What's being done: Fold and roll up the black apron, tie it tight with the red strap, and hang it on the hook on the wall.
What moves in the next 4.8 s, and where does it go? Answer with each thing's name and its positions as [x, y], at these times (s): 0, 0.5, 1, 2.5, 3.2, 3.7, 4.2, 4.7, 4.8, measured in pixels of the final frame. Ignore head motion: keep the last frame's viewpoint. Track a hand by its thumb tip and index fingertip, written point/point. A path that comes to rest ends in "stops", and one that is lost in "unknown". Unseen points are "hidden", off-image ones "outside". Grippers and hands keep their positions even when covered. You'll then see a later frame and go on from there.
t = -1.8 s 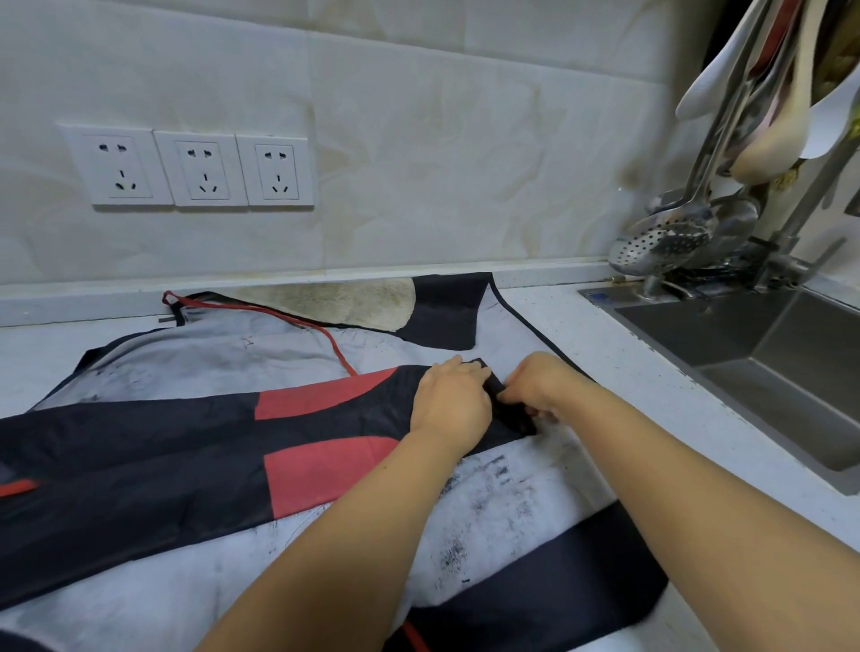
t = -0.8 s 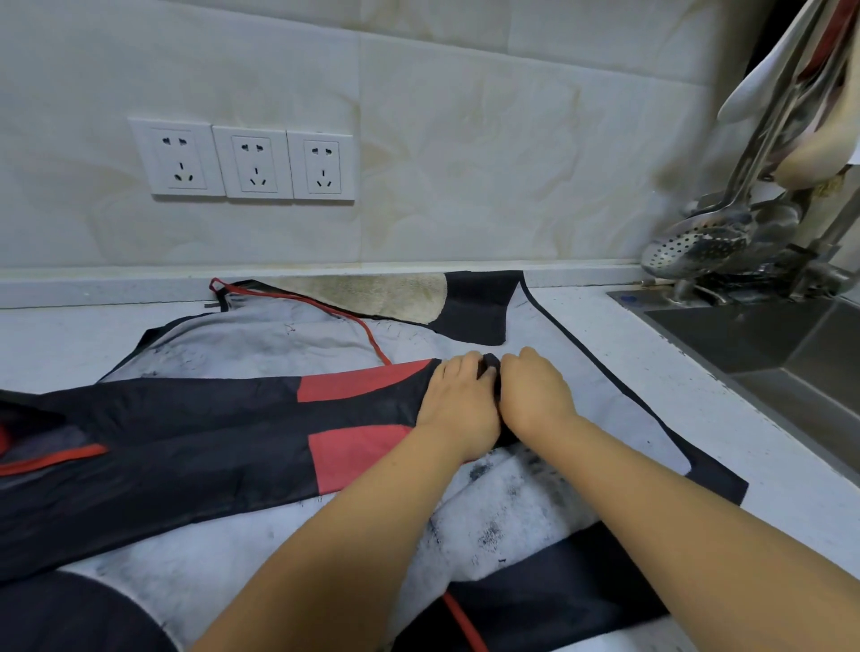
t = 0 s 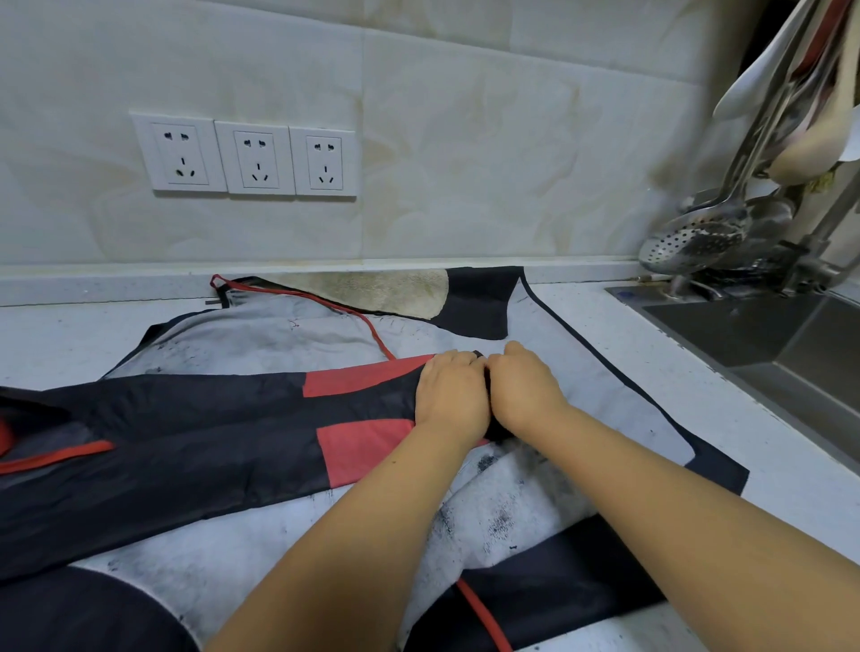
black apron with red straps: [266, 433] [260, 433] [257, 434] [203, 434] [205, 435] [195, 437] [168, 447] [169, 442] [161, 444]
left hand: [477, 379]/[485, 367] [472, 389]/[473, 362] [450, 378]/[463, 361] [406, 381]/[403, 369] [393, 390]/[397, 373] [379, 396]/[378, 398] [315, 412]/[316, 382] [302, 387]/[288, 395] [303, 387]/[291, 398]
right hand: [497, 373]/[493, 374] [492, 385]/[500, 387] [469, 380]/[466, 380] [425, 373]/[426, 365] [410, 379]/[415, 375] [401, 376]/[399, 379] [391, 386]/[401, 381] [374, 384]/[375, 366] [363, 376]/[374, 380]

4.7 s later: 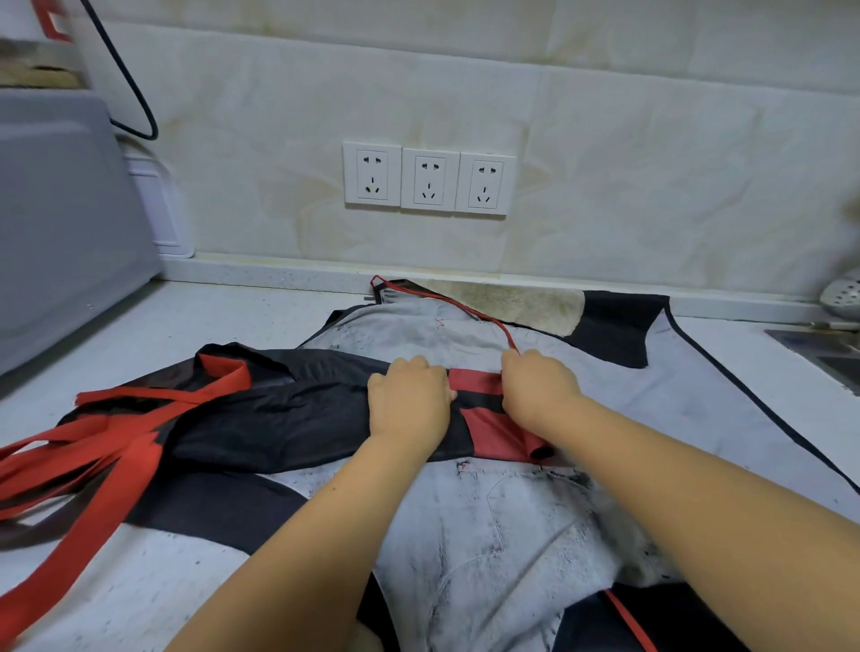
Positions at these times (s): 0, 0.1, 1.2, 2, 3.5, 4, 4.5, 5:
black apron with red straps: [343, 407] [337, 408] [327, 415] [325, 414] [310, 410] [349, 390] [427, 388] [428, 406]
left hand: [451, 380]/[436, 386] [452, 381]/[439, 389] [451, 384]/[443, 393] [433, 395]/[444, 384] [390, 371]/[409, 355] [437, 385]/[447, 369] [465, 460]/[465, 456] [477, 466]/[456, 440]
right hand: [514, 389]/[514, 373] [506, 380]/[514, 385] [478, 401]/[495, 401] [462, 404]/[473, 396] [407, 377]/[416, 386] [455, 384]/[501, 360] [491, 400]/[516, 402] [476, 430]/[506, 444]

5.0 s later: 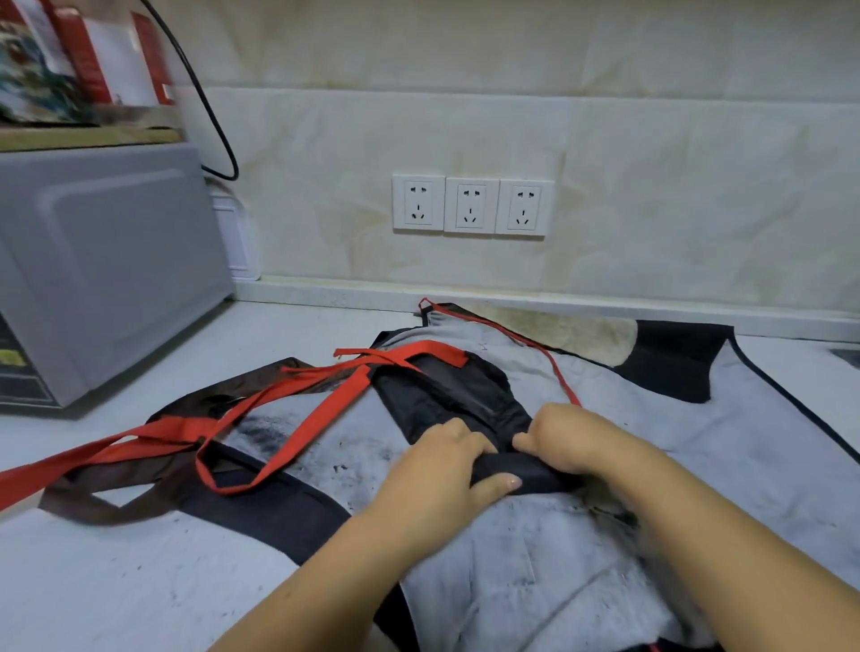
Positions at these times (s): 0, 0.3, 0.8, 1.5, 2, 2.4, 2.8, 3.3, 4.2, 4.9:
black apron with red straps: [470, 414] [443, 421] [427, 426] [467, 415] [509, 462] [508, 463] [489, 472] [477, 453] [492, 443] [485, 421]
left hand: [517, 470]/[497, 447] [541, 478]/[513, 455] [532, 486]/[506, 474] [521, 452]/[510, 437] [469, 448]/[488, 450] [455, 455]/[462, 460] [435, 466]/[457, 461] [246, 443]/[232, 413] [475, 436]/[467, 424] [463, 413]/[446, 418]
right hand: [517, 439]/[545, 453] [466, 409]/[461, 416] [443, 425]/[453, 419] [516, 408]/[498, 395] [591, 380]/[577, 366] [633, 413]/[659, 406] [507, 485]/[501, 471] [504, 478]/[500, 472] [510, 439]/[523, 432] [513, 407]/[517, 416]

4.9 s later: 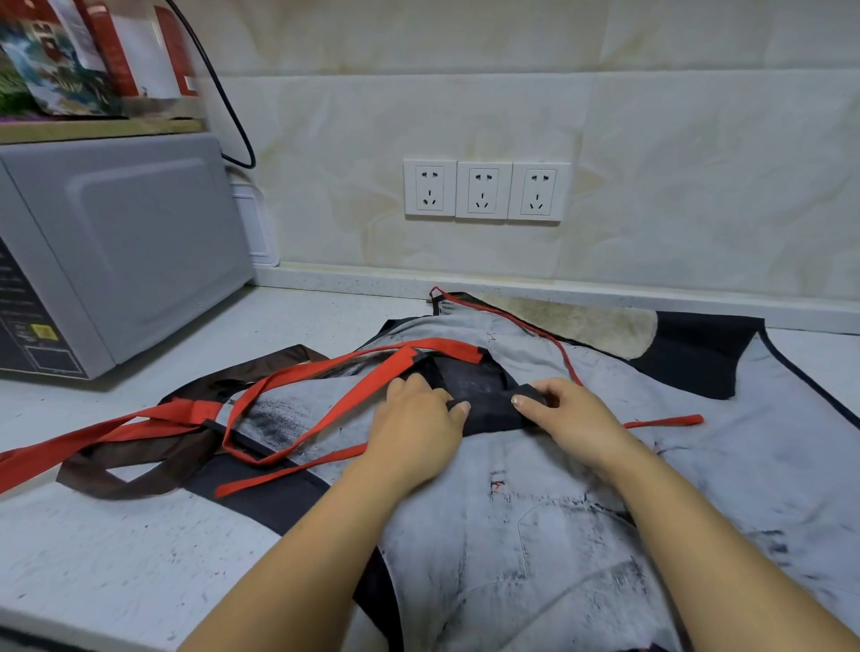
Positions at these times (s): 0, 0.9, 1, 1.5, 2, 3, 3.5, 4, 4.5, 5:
black apron with red straps: [484, 407] [491, 409] [487, 404] [485, 402] [482, 409] [525, 417] [534, 412] [539, 420] [534, 421] [527, 421]
left hand: [461, 398]/[447, 403] [476, 395]/[467, 406] [466, 385]/[454, 400] [453, 377]/[451, 361] [461, 376]/[463, 380] [523, 420]/[536, 385] [531, 429]/[558, 378] [537, 432]/[558, 372] [534, 433]/[549, 375] [532, 428]/[536, 377]
right hand: [512, 394]/[517, 403] [504, 382]/[518, 394] [502, 389]/[510, 395] [502, 387]/[502, 381] [492, 410]/[498, 401] [562, 375]/[544, 362] [568, 367]/[545, 356] [561, 361]/[540, 344] [560, 362]/[532, 347] [558, 376]/[539, 349]

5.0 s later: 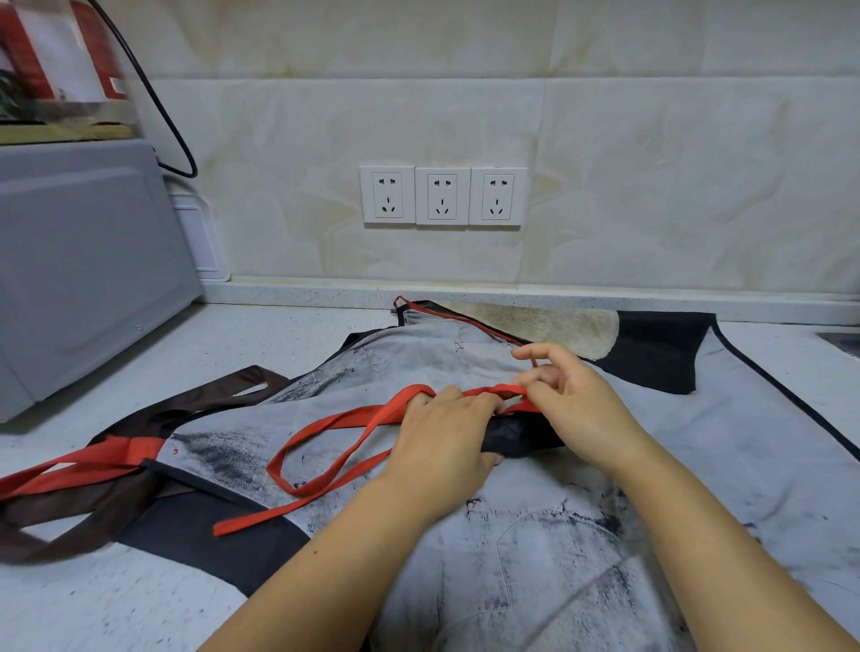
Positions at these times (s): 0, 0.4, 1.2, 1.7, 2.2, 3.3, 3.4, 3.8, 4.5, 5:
black apron with red straps: [500, 433] [494, 425] [467, 401] [444, 391] [412, 367] [447, 379] [455, 388] [457, 386] [451, 391] [452, 412]
left hand: [506, 439]/[506, 386] [494, 435]/[489, 398] [499, 380]/[503, 394] [461, 358]/[465, 377] [418, 342]/[418, 337] [449, 358]/[455, 347] [457, 362]/[466, 357] [458, 355]/[486, 354] [444, 347]/[455, 359] [469, 368]/[437, 395]
right hand: [528, 383]/[508, 357] [540, 359]/[537, 325] [498, 400]/[465, 368] [506, 361]/[492, 385] [509, 374]/[500, 384] [483, 377]/[478, 384] [484, 380]/[475, 382] [463, 383]/[476, 390] [470, 385]/[455, 381] [468, 405]/[453, 399]

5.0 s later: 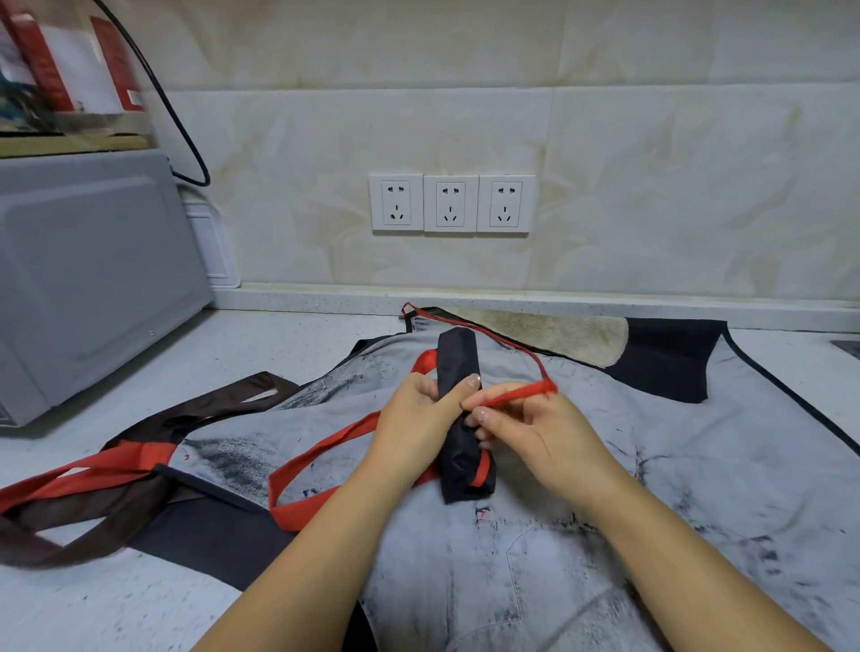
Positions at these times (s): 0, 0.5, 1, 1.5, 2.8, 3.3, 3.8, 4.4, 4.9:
black apron with red straps: [461, 419] [483, 415] [473, 454] [472, 459] [495, 468] [483, 460] [485, 460] [485, 456] [490, 444]
left hand: [478, 376]/[445, 403] [455, 407]/[474, 410] [484, 420]/[480, 391] [484, 422]/[491, 416] [491, 427]/[488, 428] [487, 412]/[489, 399] [497, 421]/[487, 419] [491, 422]/[480, 424] [472, 410]/[461, 420]
right hand: [477, 413]/[462, 407] [491, 403]/[478, 401] [484, 427]/[484, 391] [490, 422]/[487, 407] [487, 443]/[498, 436] [501, 409]/[481, 401] [505, 426]/[503, 425] [515, 400]/[514, 418] [523, 393]/[549, 427]

